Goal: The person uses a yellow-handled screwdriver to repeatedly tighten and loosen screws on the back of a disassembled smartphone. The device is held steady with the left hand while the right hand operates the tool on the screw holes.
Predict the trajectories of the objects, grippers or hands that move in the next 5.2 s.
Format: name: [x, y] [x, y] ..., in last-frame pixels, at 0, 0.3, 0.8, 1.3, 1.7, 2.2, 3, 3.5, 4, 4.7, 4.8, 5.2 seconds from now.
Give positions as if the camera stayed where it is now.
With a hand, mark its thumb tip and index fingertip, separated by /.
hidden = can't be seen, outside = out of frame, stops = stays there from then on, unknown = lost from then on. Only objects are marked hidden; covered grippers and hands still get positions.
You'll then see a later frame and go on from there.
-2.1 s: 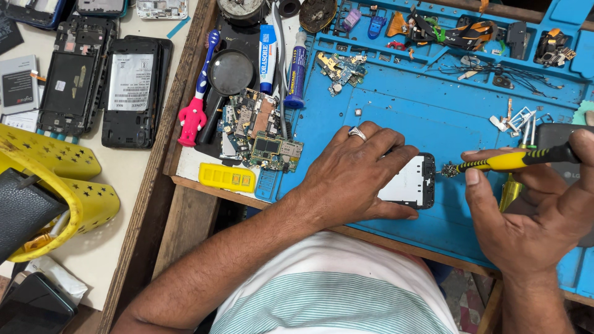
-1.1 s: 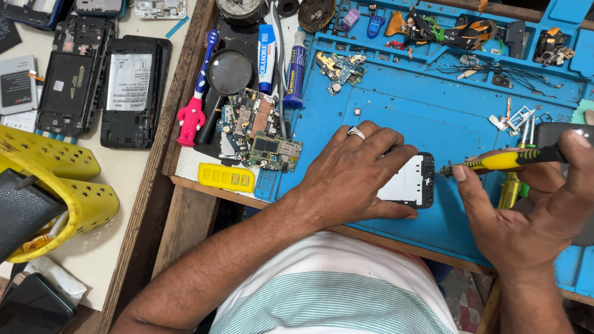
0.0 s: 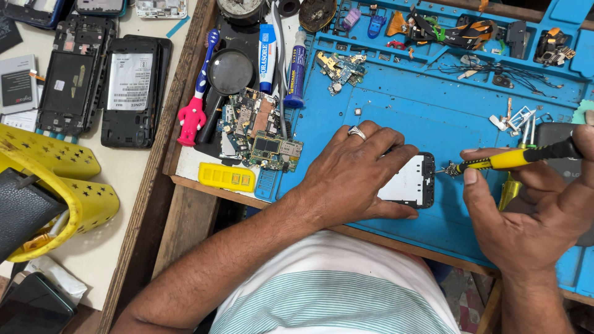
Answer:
yellow and black screwdriver: [510, 160] [509, 160] [503, 163] [530, 159] [511, 158] [511, 157] [511, 157] [520, 158] [512, 158] [507, 161] [509, 160] [524, 160]
right hand: [474, 172]/[564, 143] [471, 176]/[559, 148] [467, 180]/[551, 155] [485, 174]/[548, 157] [477, 175]/[566, 146] [476, 172]/[568, 145] [476, 171]/[569, 144] [484, 172]/[559, 151] [478, 173]/[571, 146] [468, 173]/[566, 141] [468, 174]/[563, 143] [480, 176]/[581, 153]

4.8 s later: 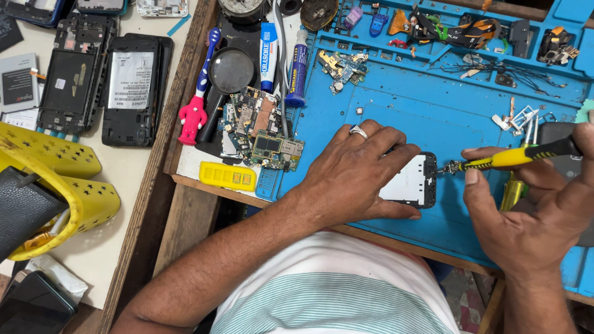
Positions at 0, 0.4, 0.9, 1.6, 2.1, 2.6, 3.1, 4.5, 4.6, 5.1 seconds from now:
yellow and black screwdriver: [510, 158] [526, 158] [516, 155] [571, 158] [588, 164] [587, 162] [573, 159] [542, 156] [541, 153] [550, 158]
disassembled smartphone with blue back: [396, 182] [396, 180] [397, 180] [392, 180] [393, 166] [395, 132] [390, 170] [401, 206] [402, 204] [399, 190]
left hand: [415, 224]/[413, 151] [415, 222]/[412, 151] [416, 223]/[414, 150] [393, 215]/[417, 146] [397, 147]/[408, 133] [393, 161]/[414, 129] [406, 205]/[409, 139] [406, 243]/[425, 177] [410, 242]/[422, 174] [410, 225]/[404, 160]
right hand: [469, 172]/[565, 140] [482, 174]/[584, 150] [480, 170]/[574, 143] [519, 161]/[520, 158] [556, 171]/[556, 161] [555, 172]/[559, 164] [526, 168]/[527, 163] [507, 171]/[506, 163] [507, 170]/[506, 164] [512, 167]/[513, 162]

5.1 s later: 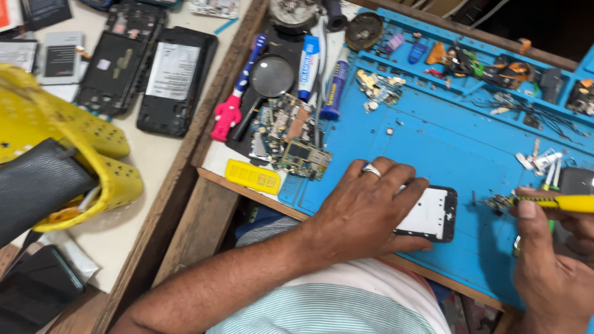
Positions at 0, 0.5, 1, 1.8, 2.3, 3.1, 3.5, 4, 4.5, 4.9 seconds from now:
yellow and black screwdriver: [566, 202] [573, 199] [540, 199] [543, 202] [535, 199] stops
right hand: [528, 205]/[528, 201] [523, 204]/[533, 202] [505, 207]/outside [504, 208]/[584, 191] [500, 205]/outside [501, 204]/outside [498, 206]/outside [498, 207]/outside [499, 207]/outside [498, 206]/outside

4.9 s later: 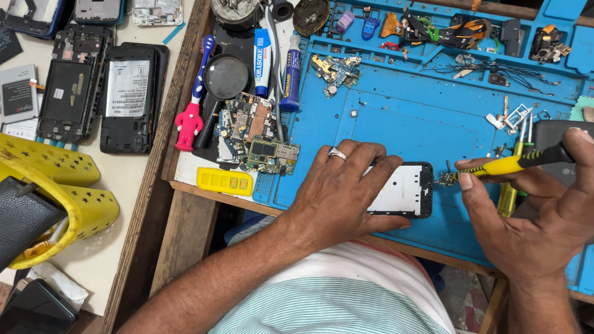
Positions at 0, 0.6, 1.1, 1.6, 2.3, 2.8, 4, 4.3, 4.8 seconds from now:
yellow and black screwdriver: [503, 166] [505, 166] [501, 166] [501, 166] [495, 169] [517, 170] [496, 168] stops
right hand: [474, 177]/[564, 141] [476, 177]/[567, 141] [475, 176]/[565, 142] [474, 176]/[565, 141] [469, 178]/[555, 146] [472, 177]/[541, 157] [464, 180]/[555, 147] [466, 180]/[556, 146] [462, 182]/[553, 146]

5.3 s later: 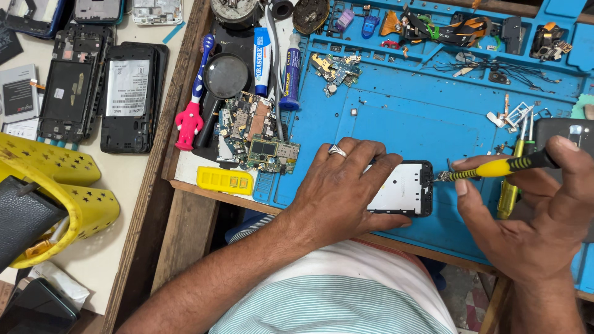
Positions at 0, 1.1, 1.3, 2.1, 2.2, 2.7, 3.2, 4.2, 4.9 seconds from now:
yellow and black screwdriver: [494, 168] [497, 167] [500, 166] [496, 168] [496, 168] [493, 169] [498, 166] [557, 174] [572, 171]
disassembled smartphone with blue back: [386, 188] [386, 188] [387, 188] [386, 188] [386, 188] [387, 188] [387, 188] [402, 148] [395, 167]
left hand: [404, 228]/[396, 160] [403, 228]/[395, 160] [403, 228]/[395, 160] [403, 229]/[395, 161] [403, 229]/[394, 160] [403, 229]/[395, 161] [403, 229]/[396, 161] [385, 170]/[403, 146] [394, 164]/[398, 131]
right hand: [462, 184]/[554, 148] [465, 178]/[554, 145] [467, 179]/[557, 146] [464, 182]/[547, 147] [463, 183]/[547, 150] [461, 184]/[551, 154] [458, 181]/[556, 143] [501, 177]/[510, 169] [512, 176]/[521, 169]

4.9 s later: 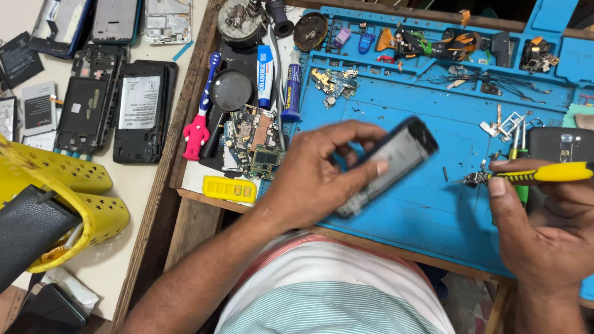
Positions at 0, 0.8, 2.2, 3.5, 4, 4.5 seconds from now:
yellow and black screwdriver: [553, 173] [531, 170] [519, 172] [516, 172] [511, 174] [509, 175]
disassembled smartphone with blue back: [383, 169] [383, 207] stops
left hand: [382, 167]/[385, 136] [386, 203]/[389, 170] stops
right hand: [497, 178]/[506, 171] [480, 176]/[486, 166] [470, 171]/[478, 167] [470, 173]/[496, 166] [468, 178]/[544, 169] [467, 180]/[535, 164]

